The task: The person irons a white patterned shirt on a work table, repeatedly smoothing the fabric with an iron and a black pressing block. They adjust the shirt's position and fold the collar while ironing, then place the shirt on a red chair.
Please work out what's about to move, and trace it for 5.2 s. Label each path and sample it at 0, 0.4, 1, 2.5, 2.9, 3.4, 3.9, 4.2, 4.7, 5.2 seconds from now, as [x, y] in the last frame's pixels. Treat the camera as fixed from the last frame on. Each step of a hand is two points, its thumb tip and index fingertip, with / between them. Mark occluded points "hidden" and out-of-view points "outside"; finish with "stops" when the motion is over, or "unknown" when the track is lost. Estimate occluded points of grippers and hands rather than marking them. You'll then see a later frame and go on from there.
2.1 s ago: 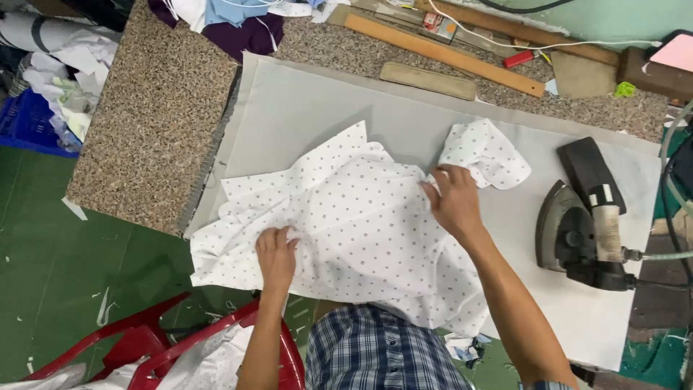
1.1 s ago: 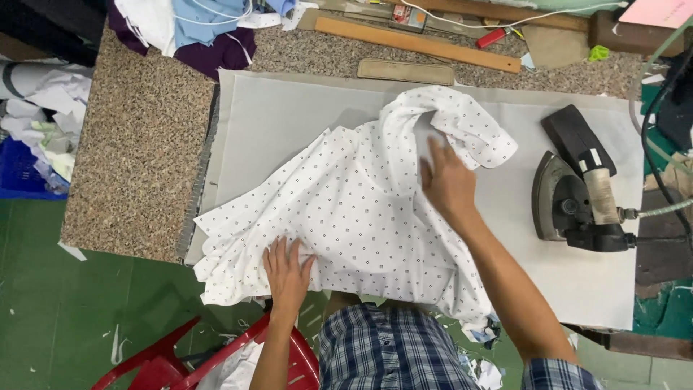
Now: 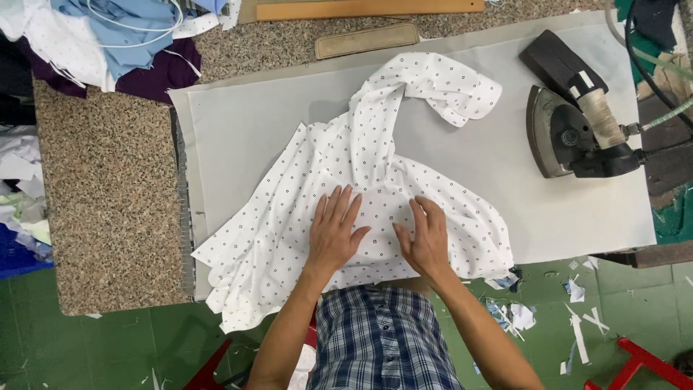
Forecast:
white patterned shirt: [363, 206] [368, 210] [373, 212] [369, 209] [343, 207] stops
steam iron: [579, 135] [579, 135] [579, 135] [570, 135] [625, 181] [644, 174] [633, 160] [609, 157] [542, 217] [343, 242]
black pressing block: [561, 65] [561, 65] [561, 65] [561, 65] [561, 65] [564, 84] [527, 224] [425, 283] [344, 263] [260, 328]
left hand: [372, 227]/[361, 195] [375, 186]/[378, 174] [378, 187]/[388, 176] [386, 200]/[361, 172] [505, 115]/[538, 76] [567, 102]/[575, 64] [541, 244]/[513, 210] [444, 294]/[412, 280] [364, 274]/[345, 249] [258, 347]/[257, 339]
right hand: [396, 223]/[410, 201] [409, 212]/[420, 199] [405, 226]/[424, 203] [561, 114]/[593, 95] [624, 169]/[624, 165] [639, 158]/[634, 157] [620, 172]/[639, 132] [628, 168]/[625, 132] [548, 198]/[564, 169] [319, 238]/[344, 224]

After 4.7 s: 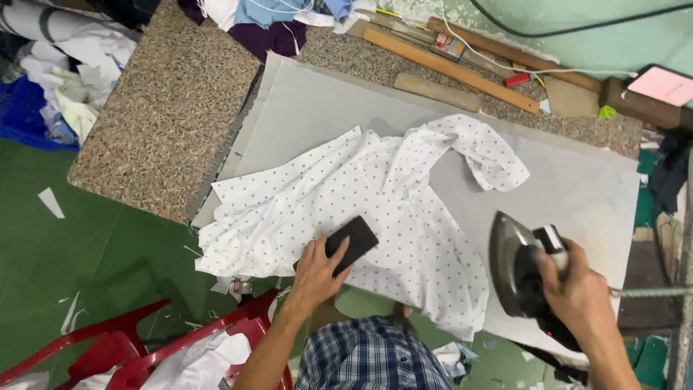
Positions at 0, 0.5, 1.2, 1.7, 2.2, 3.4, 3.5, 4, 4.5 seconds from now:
steam iron: [531, 273] [359, 221] [401, 234] [374, 220] [414, 236] [560, 264] [562, 265] [469, 262] [416, 243]
black pressing block: [341, 247] [233, 273] [285, 258] [264, 263] [275, 255] [416, 263] [385, 242] [330, 227] [333, 231]
left hand: [352, 267]/[347, 236] [223, 290]/[225, 283] [265, 261]/[297, 245] [243, 268]/[279, 250] [269, 261]/[257, 257] [407, 283]/[434, 269] [389, 260]/[403, 240] [332, 251]/[337, 226] [337, 250]/[344, 230]
right hand: [541, 259]/[561, 244] [337, 209]/[361, 210] [385, 229]/[403, 222] [345, 217]/[365, 211] [388, 235]/[405, 232] [571, 248]/[581, 247] [571, 245]/[575, 248] [465, 249]/[484, 240] [411, 229]/[425, 226]

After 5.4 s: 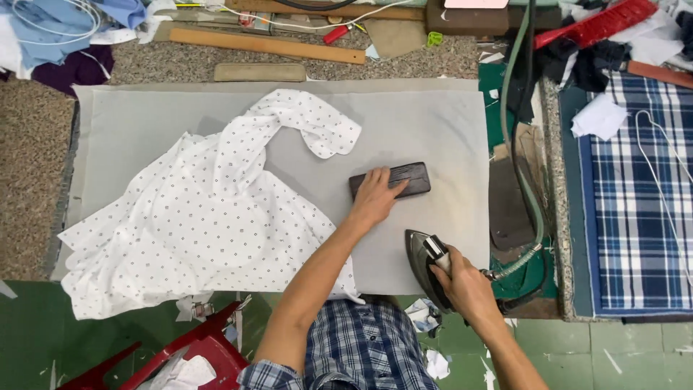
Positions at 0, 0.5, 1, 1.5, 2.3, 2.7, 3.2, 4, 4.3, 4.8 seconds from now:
white patterned shirt: [211, 217] [211, 217] [224, 218] [228, 238] [133, 165] [192, 215] [237, 232] [216, 212] stops
steam iron: [442, 271] [429, 203] [435, 196] stops
black pressing block: [390, 182] [399, 141] stops
left hand: [394, 198]/[407, 180] [247, 313]/[236, 303] [298, 347]/[291, 328] [243, 309]/[230, 300] [64, 346]/[60, 318] [174, 357]/[178, 343] [247, 378]/[248, 356] [181, 223]/[157, 217] [206, 226]/[188, 206] [224, 226]/[203, 204]
right hand: [434, 268]/[446, 249] [416, 189]/[434, 176] [336, 293]/[343, 290] [322, 260]/[324, 265] [231, 109]/[245, 111] [299, 199]/[313, 186] [359, 236]/[342, 226] [215, 211]/[218, 196] [200, 166]/[194, 160] [194, 185]/[197, 182]

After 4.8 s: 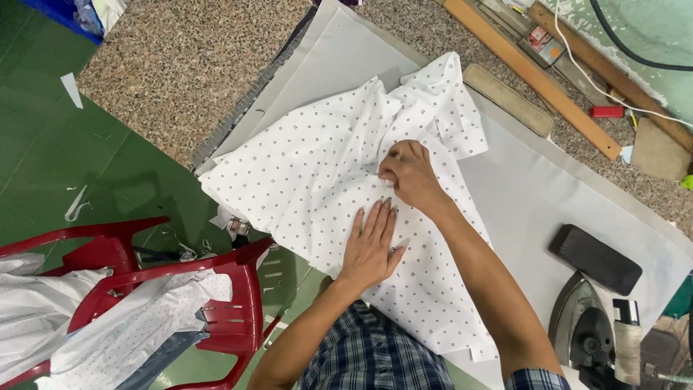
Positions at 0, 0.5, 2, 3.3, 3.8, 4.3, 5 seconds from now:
white patterned shirt: [368, 195] [386, 208] [355, 197] stops
steam iron: [596, 336] [596, 336] [599, 359] [416, 241] [391, 221] [395, 221] [517, 257]
black pressing block: [596, 259] [596, 259] [587, 289] [355, 270] [360, 271] [374, 273] [380, 265]
left hand: [407, 248]/[395, 211] [400, 239]/[388, 191] [579, 308]/[599, 282] [363, 288]/[359, 266] [371, 287]/[367, 265] [389, 286]/[381, 260] [394, 277]/[381, 251]
right hand: [382, 176]/[385, 173] [418, 187]/[431, 175] [609, 348]/[647, 347] [402, 231]/[426, 212] [372, 215]/[395, 204] [377, 213]/[400, 202] [514, 246]/[536, 229]

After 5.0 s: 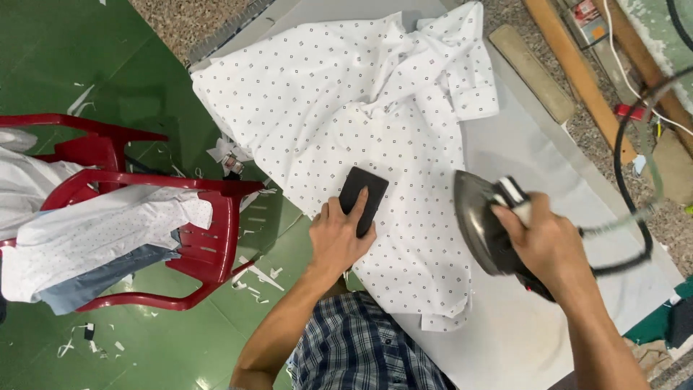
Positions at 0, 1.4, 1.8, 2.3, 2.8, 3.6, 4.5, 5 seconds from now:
white patterned shirt: [368, 146] [368, 146] [368, 146] [368, 146] [368, 146] [368, 146] [369, 159] [384, 187]
steam iron: [500, 227] [472, 235] [348, 155] [365, 166] [536, 336] outside outside outside
black pressing block: [360, 203] [203, 178] [193, 212] [227, 219] [359, 163] [586, 320] stops
left hand: [371, 220]/[364, 189] [192, 171]/[195, 156] [160, 210]/[199, 190] [196, 215]/[236, 199] [369, 184]/[368, 155] [581, 344]/[601, 331] [339, 29]/[348, 14] [353, 130]/[361, 123]
right hand: [500, 211]/[527, 203] [479, 220]/[507, 207] [332, 132]/[362, 133] [341, 139]/[367, 143] [546, 318]/[567, 322] outside [446, 247]/[467, 236] [400, 273]/[413, 269]

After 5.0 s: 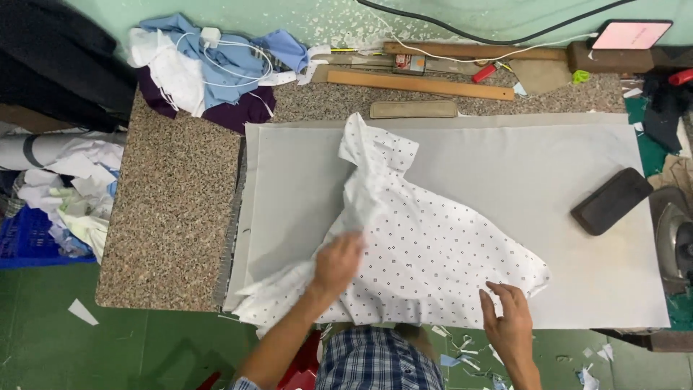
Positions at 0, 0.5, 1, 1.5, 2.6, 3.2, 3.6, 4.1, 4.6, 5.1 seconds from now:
white patterned shirt: [406, 249] [409, 247] [333, 277] hidden outside outside outside outside outside [359, 364]
oval white-topped pressing pad: hidden hidden [394, 204] [387, 242] [192, 217] stops
left hand: [359, 243]/[360, 235] [338, 278]/[330, 250] outside unknown
right hand: [483, 297]/[487, 285] [464, 294]/[468, 283] [507, 235]/[508, 226] [436, 246]/[434, 252] outside outside outside outside outside [448, 310]/[427, 328]

